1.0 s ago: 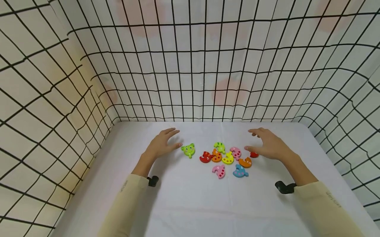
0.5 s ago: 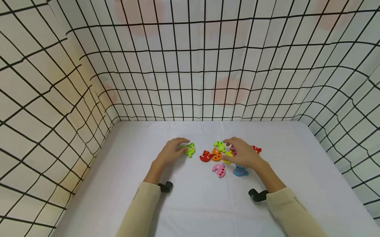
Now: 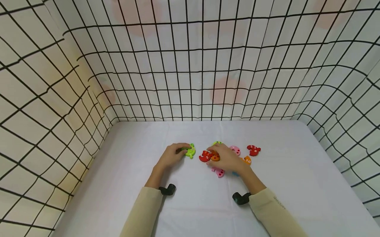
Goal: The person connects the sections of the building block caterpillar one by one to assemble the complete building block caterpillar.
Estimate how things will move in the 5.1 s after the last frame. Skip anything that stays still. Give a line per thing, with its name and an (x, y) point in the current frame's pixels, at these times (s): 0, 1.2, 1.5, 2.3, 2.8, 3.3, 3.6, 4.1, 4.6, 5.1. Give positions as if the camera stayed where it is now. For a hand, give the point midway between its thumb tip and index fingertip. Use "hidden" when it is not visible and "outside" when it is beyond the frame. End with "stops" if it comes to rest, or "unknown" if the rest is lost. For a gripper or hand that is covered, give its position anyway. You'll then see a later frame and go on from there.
red caterpillar body block: (205, 157) (197, 156) (197, 156) (195, 158) stops
right hand: (209, 156) (198, 156) (197, 156) (198, 156) (214, 153) (217, 156) (216, 157) (214, 157) (213, 157) (209, 156)

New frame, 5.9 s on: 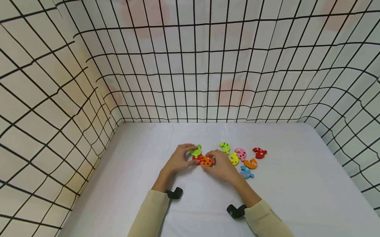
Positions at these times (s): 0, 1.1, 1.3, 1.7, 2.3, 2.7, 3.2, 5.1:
pink caterpillar body block: (224, 173) (224, 173) (224, 173) (224, 173) (224, 174) (222, 172) (217, 167) (209, 158)
right hand: (207, 162) (211, 162) (215, 163) (221, 166) (223, 176) (223, 173) (218, 169) (210, 160)

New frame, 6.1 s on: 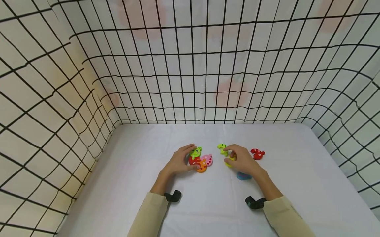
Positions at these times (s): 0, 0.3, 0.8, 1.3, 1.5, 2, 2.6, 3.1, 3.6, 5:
lime green caterpillar body block: (223, 149) (223, 149) (223, 148) (224, 150) (225, 150) (218, 149) (212, 152) (213, 153) (212, 153) (211, 151)
right hand: (226, 155) (229, 156) (226, 150) (225, 152) (226, 152) (220, 151) (214, 153) (214, 154) (217, 153) (241, 170)

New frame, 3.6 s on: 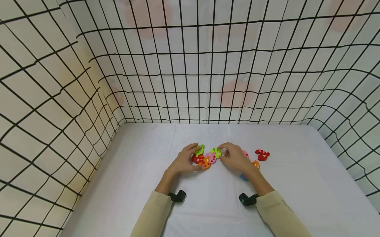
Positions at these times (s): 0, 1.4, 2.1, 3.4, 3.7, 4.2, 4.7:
blue caterpillar body block: (244, 177) (248, 173) (244, 168) (224, 155) stops
right hand: (221, 153) (245, 171) (243, 167) (223, 154) stops

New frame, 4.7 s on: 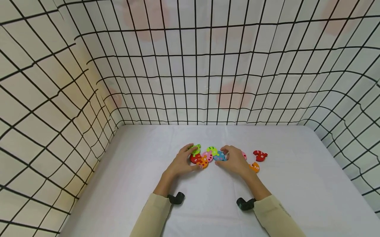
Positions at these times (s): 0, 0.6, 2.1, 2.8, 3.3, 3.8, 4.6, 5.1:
yellow caterpillar body block: (233, 161) (233, 161) (233, 163) (230, 161) (226, 160) stops
right hand: (221, 156) (227, 157) (234, 162) (231, 161) (226, 160) (225, 162) (241, 158) (250, 160)

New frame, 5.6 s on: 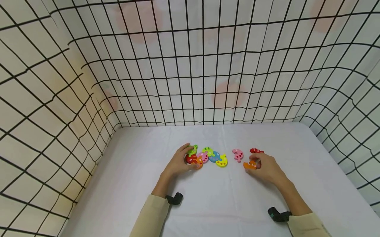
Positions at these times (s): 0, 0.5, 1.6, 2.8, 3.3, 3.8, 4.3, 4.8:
red caterpillar body block: (256, 151) (256, 153) (258, 153) (223, 154) stops
right hand: (250, 164) (258, 154) (259, 153) (225, 155) (223, 158) (232, 154) (240, 154) (242, 155)

